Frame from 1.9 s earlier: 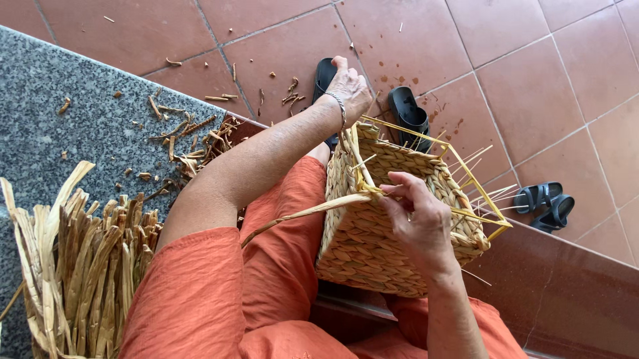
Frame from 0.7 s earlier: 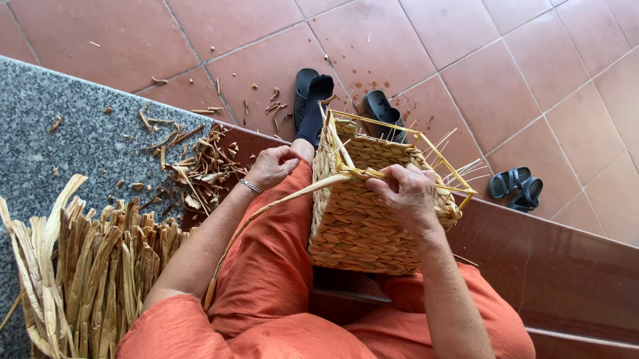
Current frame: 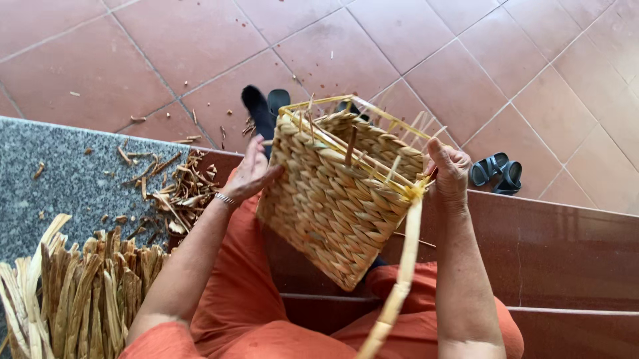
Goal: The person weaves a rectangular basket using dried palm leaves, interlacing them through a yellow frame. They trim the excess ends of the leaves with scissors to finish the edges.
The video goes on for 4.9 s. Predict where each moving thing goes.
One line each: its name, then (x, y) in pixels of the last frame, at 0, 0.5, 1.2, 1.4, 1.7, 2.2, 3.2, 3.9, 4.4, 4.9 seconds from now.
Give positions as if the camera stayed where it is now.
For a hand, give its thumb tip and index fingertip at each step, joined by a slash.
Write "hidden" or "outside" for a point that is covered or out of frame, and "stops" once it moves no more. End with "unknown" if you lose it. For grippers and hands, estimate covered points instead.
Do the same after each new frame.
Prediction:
woven basket with yellow frame: (341, 189) (342, 194) (354, 206) (352, 203) (347, 205) (352, 203) (359, 200) (354, 194) (364, 196) (360, 200)
pale dried leaf strand: (402, 284) (445, 275) (458, 291) (455, 274) (450, 273) (452, 273) (447, 267) (452, 270) (466, 265) (381, 222)
left hand: (278, 166)/(259, 138) (285, 200)/(276, 181) (393, 144)/(384, 143) (381, 172)/(374, 169) (374, 162)/(372, 162) (386, 184)/(388, 179) (393, 201)/(387, 194) (434, 217)/(431, 222) (411, 205)/(412, 186) (412, 214)/(426, 197)
right hand: (436, 142)/(432, 169) (425, 145)/(410, 160) (413, 206)/(415, 193) (420, 218)/(406, 199) (416, 217)/(412, 192) (416, 216)/(405, 194) (423, 209)/(431, 192) (425, 208)/(425, 196) (432, 203)/(438, 185) (423, 190)/(427, 182)

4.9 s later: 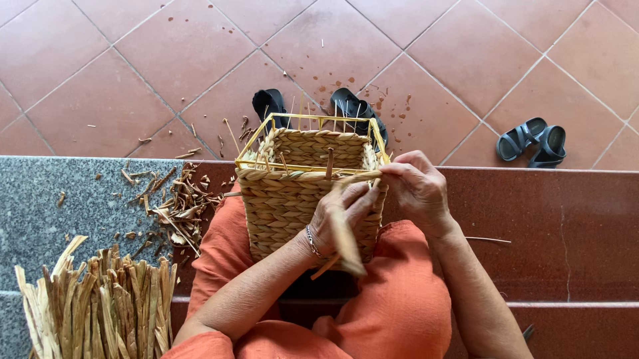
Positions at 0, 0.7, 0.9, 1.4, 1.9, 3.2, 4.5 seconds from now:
woven basket with yellow frame: (313, 194) (309, 194) (311, 194) (307, 192) (310, 192) (348, 178) (327, 204)
pale dried leaf strand: (339, 214) (351, 237) (352, 232) (315, 156) (311, 148) hidden hidden
left hand: (369, 202)/(378, 183) (329, 205)/(329, 199) (329, 210)/(334, 193) (341, 181)/(347, 161) (347, 193)/(360, 176) (101, 291)/(89, 291) (369, 185)/(363, 183)
right hand: (381, 176)/(382, 167) (366, 171)/(376, 174) (369, 170)/(387, 152) (363, 175)/(361, 165) (360, 162)/(360, 157) (403, 149)/(404, 151) (381, 184)/(383, 186)

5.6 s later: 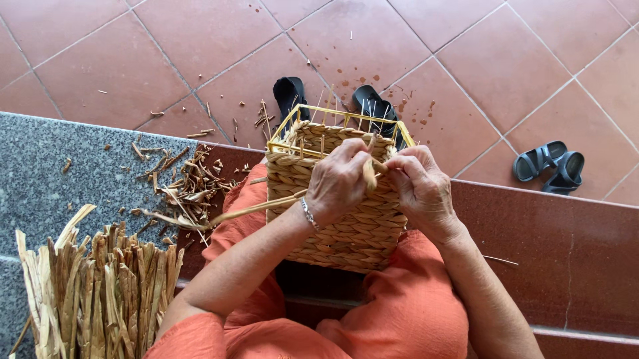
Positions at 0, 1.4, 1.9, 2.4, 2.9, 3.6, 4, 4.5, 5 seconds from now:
woven basket with yellow frame: (337, 191) (335, 192) (335, 193) (330, 191) (332, 188) (335, 180) (336, 189) (341, 189) (334, 178)
long tapered dried leaf strand: (250, 209) (236, 233) (239, 226) (261, 187) (376, 240) (343, 256) (327, 255) (383, 253) (329, 140)
left hand: (372, 168)/(368, 163) (334, 198)/(329, 196) (318, 215)/(327, 191) (245, 189)/(239, 178) (320, 192)/(327, 177) (330, 204)/(350, 187) (341, 150)/(349, 149) (360, 171)/(366, 172) (308, 81)/(298, 80)
right hand: (388, 170)/(389, 165) (367, 161)/(377, 161) (361, 166)/(361, 161) (358, 187)/(350, 170) (356, 194)/(367, 187) (364, 192)/(355, 175) (361, 198)/(359, 189) (371, 193)/(378, 188) (349, 179)/(367, 161)

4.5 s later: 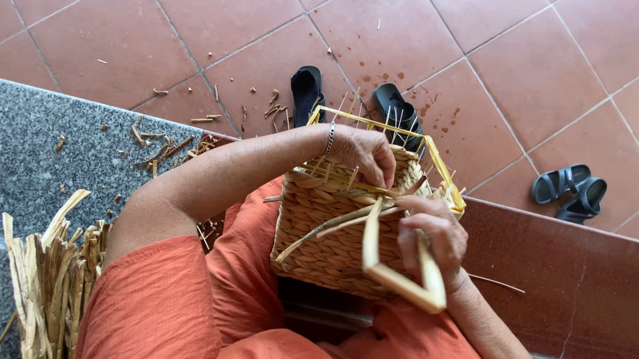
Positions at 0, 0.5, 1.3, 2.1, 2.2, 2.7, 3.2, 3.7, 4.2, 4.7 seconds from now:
long tapered dried leaf strand: (399, 284) (349, 151) (314, 109) (271, 92) (275, 92) (276, 91) (300, 100) (297, 117) hidden hidden
left hand: (380, 190)/(386, 191) (329, 80)/(319, 78) (367, 178)/(360, 180) (330, 168)/(332, 168) (327, 168)/(328, 167) (320, 168)/(320, 158) (322, 163)/(315, 162) (338, 174)/(333, 165) (363, 155)/(379, 129) (406, 202)/(414, 161)
right hand: (395, 222)/(405, 218) (371, 203)/(395, 187) (393, 212)/(410, 190) (399, 195)/(406, 180) (396, 195)/(405, 181) (400, 190)/(405, 179) (402, 187)/(407, 177) (400, 188)/(408, 175) (400, 187)/(408, 174) (401, 181)/(414, 165)

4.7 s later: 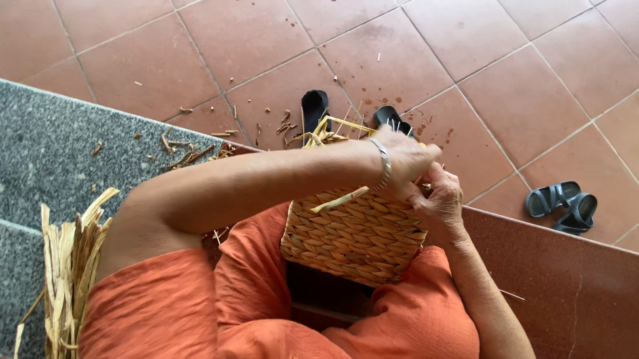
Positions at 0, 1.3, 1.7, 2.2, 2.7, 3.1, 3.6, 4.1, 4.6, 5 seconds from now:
woven basket with yellow frame: (359, 207) (361, 205) (369, 204) (365, 204) (371, 203) (378, 194) (366, 203) (374, 213) stops
long tan dried leaf strand: hidden hidden hidden hidden hidden hidden hidden (257, 153) (273, 185) (239, 197)
left hand: (409, 201)/(417, 164) (361, 166)/(357, 165) (359, 194)/(365, 181) (347, 168)/(344, 162) (344, 171)/(338, 159) (147, 212)/(145, 212) (179, 171)/(182, 166) (377, 182)/(370, 175) (369, 190)/(363, 175) (309, 188)/(310, 179)
right hand: (405, 184)/(417, 170) (381, 171)/(382, 156) (377, 164)/(380, 164) (369, 182)/(366, 169) (393, 158)/(396, 159) (404, 154)/(408, 154) (384, 164)/(390, 164) (383, 192)/(386, 193) (379, 164)/(386, 158) (373, 169)/(371, 165)

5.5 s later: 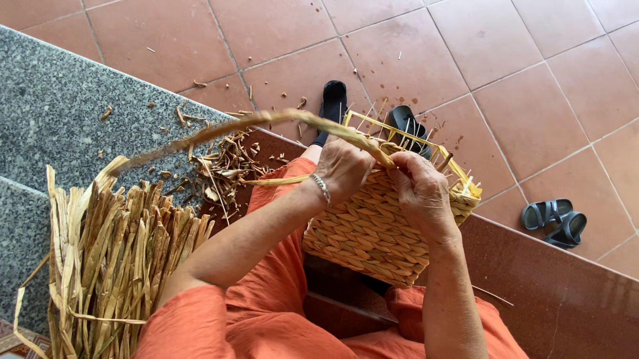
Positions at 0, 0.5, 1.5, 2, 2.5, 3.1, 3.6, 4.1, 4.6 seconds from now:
woven basket with yellow frame: (387, 202) (383, 202) (383, 197) (383, 199) (387, 203) (390, 203) (385, 198) (383, 194) (381, 184)
long tan dried leaf strand: (270, 118) (307, 141) (271, 172) (309, 164) (306, 154) (324, 199) (310, 195) (280, 150) (339, 204)
left hand: (371, 157)/(371, 151) (360, 182)/(370, 164) (339, 164)/(344, 157) (363, 158)/(361, 151) (360, 184)/(368, 176) (342, 165)/(340, 164) (290, 203)/(291, 200) (279, 126)/(278, 118) (347, 188)/(351, 161)
right hand: (391, 169)/(390, 160) (372, 163)/(372, 160) (369, 174)/(367, 153) (372, 161)/(372, 155) (369, 160)/(373, 158) (368, 158)/(379, 158) (365, 165)/(357, 148) (356, 171)/(357, 160) (349, 173)/(359, 150)

